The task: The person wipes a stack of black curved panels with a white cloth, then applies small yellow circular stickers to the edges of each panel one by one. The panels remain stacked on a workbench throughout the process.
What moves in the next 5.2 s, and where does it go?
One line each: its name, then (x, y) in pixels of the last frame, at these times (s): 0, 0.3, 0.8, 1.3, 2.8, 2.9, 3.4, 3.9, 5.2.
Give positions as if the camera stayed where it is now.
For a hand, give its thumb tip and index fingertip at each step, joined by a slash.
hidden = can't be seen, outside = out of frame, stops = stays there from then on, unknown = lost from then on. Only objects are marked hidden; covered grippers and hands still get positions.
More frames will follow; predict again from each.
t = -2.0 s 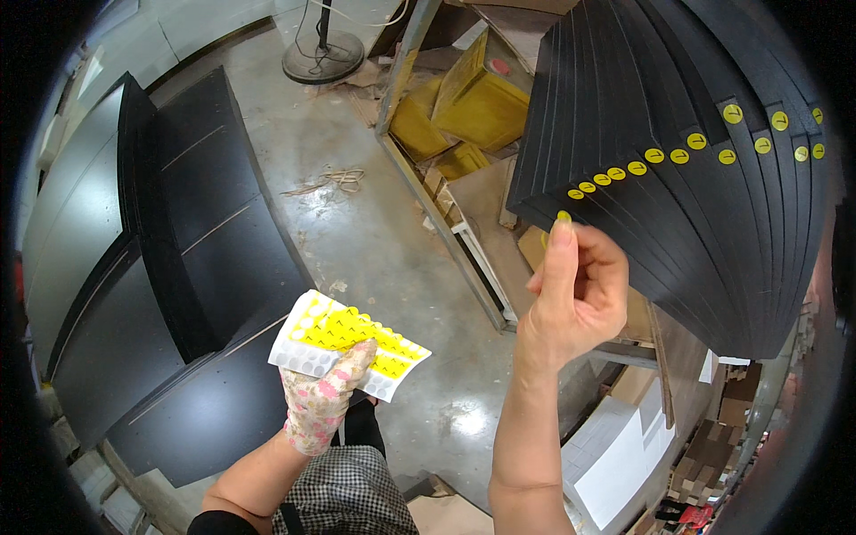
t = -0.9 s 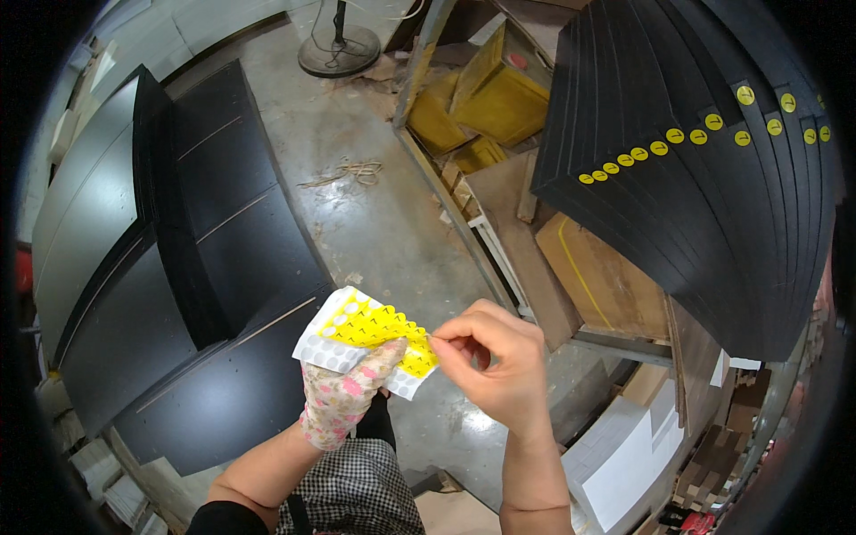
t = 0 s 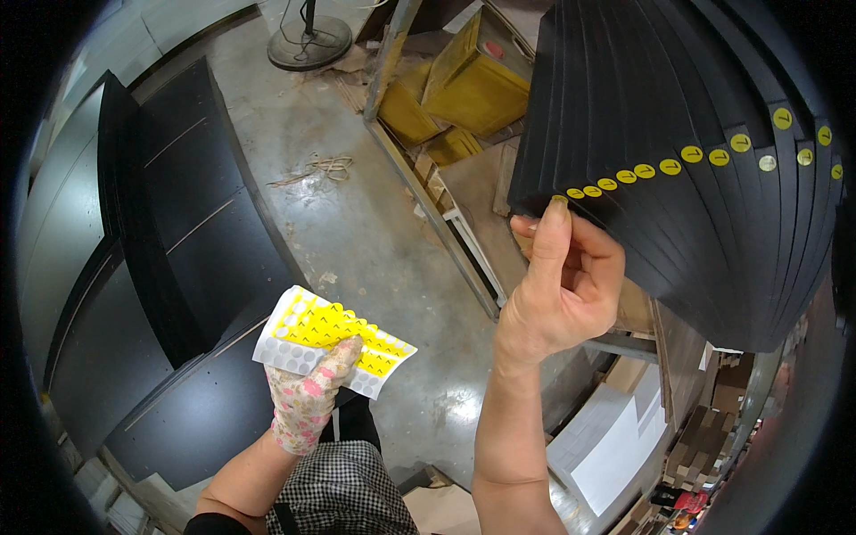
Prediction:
partly used sheet of yellow stickers: (333, 340) (335, 343) (331, 338) (334, 338) (334, 341) (334, 341) (333, 357) (331, 363) (336, 358)
small round yellow sticker: hidden hidden (401, 337) (548, 206) stops
left hand: (349, 344)/(328, 309) (357, 350)/(336, 312) (351, 349)/(331, 306) (351, 347)/(331, 309) (350, 352)/(331, 310) (350, 352)/(331, 311) (349, 368)/(330, 323) (358, 382)/(339, 326) (351, 369)/(332, 324)
right hand: (548, 212)/(561, 216) (468, 278)/(474, 274) (431, 324)/(435, 329) (535, 221)/(545, 223) (531, 227)/(541, 227) (532, 226)/(541, 226) (527, 218)/(539, 227) (378, 355)/(377, 344) (524, 230)/(535, 243)

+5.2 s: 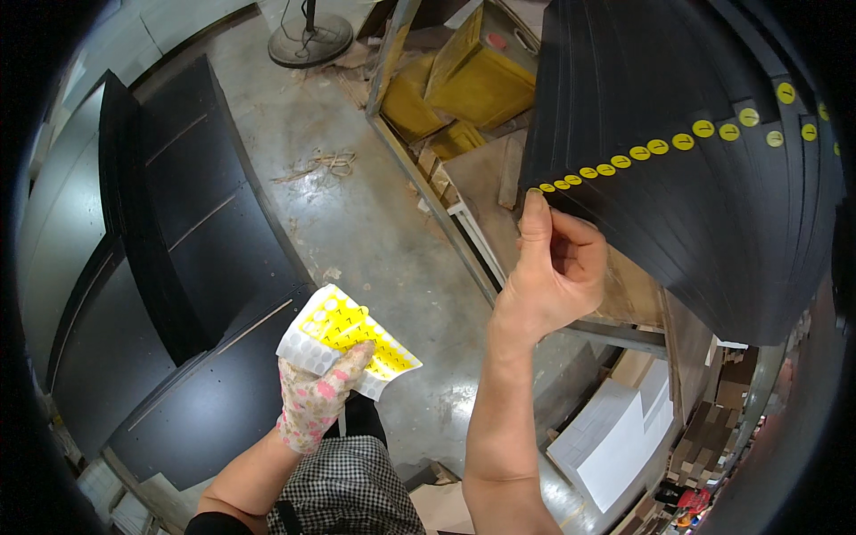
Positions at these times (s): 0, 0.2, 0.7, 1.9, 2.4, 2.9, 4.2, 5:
partly used sheet of yellow stickers: (346, 340) (339, 341) (343, 344) (347, 412) (355, 427) (515, 472) (688, 395) (714, 280)
left hand: (362, 350)/(343, 306) (356, 349)/(339, 305) (357, 359)/(344, 313) (365, 425)/(355, 382) (369, 443)/(368, 406) (516, 485)/(525, 459) (695, 397)/(684, 392) (713, 288)/(708, 281)
right hand: (531, 206)/(542, 218) (528, 210)/(548, 229) (550, 194)/(546, 221) (461, 186)/(456, 183) (430, 389)/(422, 388) (485, 436)/(478, 426) (688, 400)/(687, 400) (718, 282)/(716, 281)

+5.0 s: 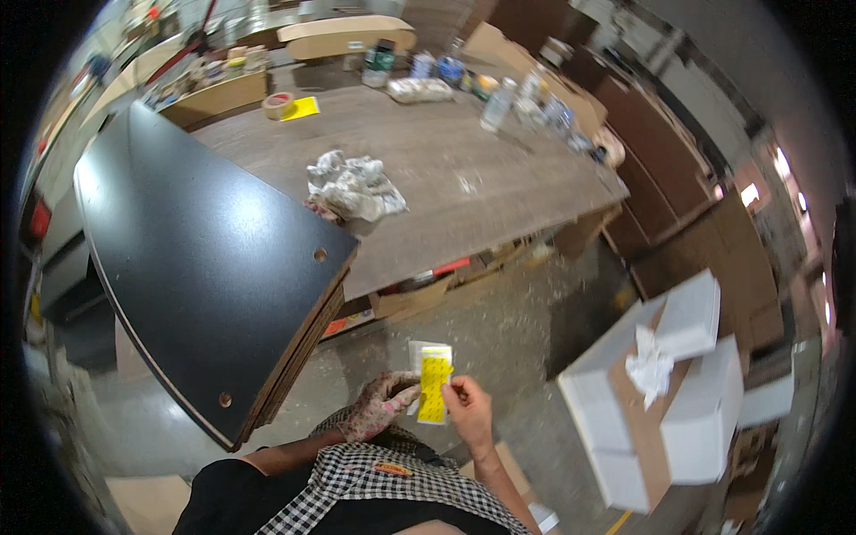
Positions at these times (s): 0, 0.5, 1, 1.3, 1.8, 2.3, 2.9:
partly used sheet of yellow stickers: (433, 383) (438, 256) (433, 196) (394, 158) (300, 115) (284, 135) (285, 120)
roll of beige masking tape: (278, 104) (278, 104) (278, 104) (278, 104) (278, 104) (273, 109) (312, 56)
left hand: (416, 394)/(420, 384) (433, 258)/(430, 251) (427, 208)/(419, 203) (380, 169)/(379, 171) (286, 130)/(287, 133) (274, 145)/(277, 148) (275, 124)/(276, 128)
right hand: (444, 387)/(446, 386) (477, 245)/(466, 255) (452, 188)/(455, 189) (410, 153)/(414, 152) (315, 104)/(313, 102) (291, 114)/(279, 113) (318, 74)/(316, 65)

